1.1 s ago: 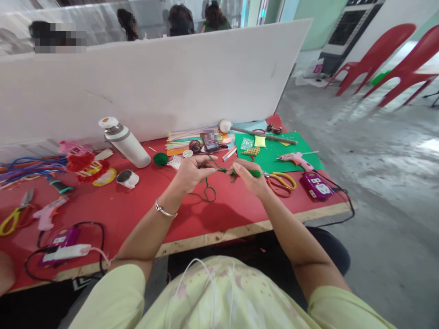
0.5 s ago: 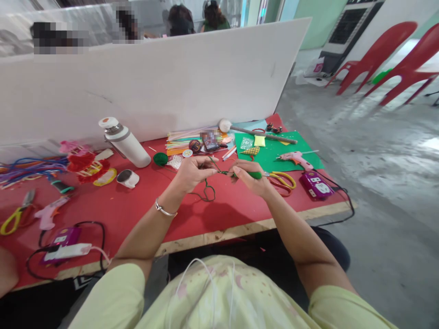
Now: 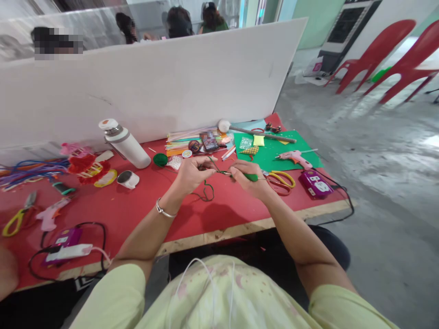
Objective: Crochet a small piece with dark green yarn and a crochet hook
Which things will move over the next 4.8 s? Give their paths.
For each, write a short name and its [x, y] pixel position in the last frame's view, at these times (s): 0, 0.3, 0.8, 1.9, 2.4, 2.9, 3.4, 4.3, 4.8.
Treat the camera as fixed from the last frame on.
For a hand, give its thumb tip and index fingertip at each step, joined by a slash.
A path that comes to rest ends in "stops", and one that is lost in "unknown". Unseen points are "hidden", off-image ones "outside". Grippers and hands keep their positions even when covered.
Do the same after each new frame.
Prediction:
green-handled crochet hook: [248, 176] [240, 185] [237, 186] [244, 181] [235, 187] [240, 188] [244, 191] [246, 180] [240, 186]
right hand: [231, 168]/[231, 181] [225, 175]/[225, 180] [223, 187]/[221, 180] [234, 169]/[226, 179] [225, 186]/[220, 179] [228, 185]/[219, 177] [231, 186]/[220, 178] [237, 166]/[228, 177] [233, 177]/[224, 178]

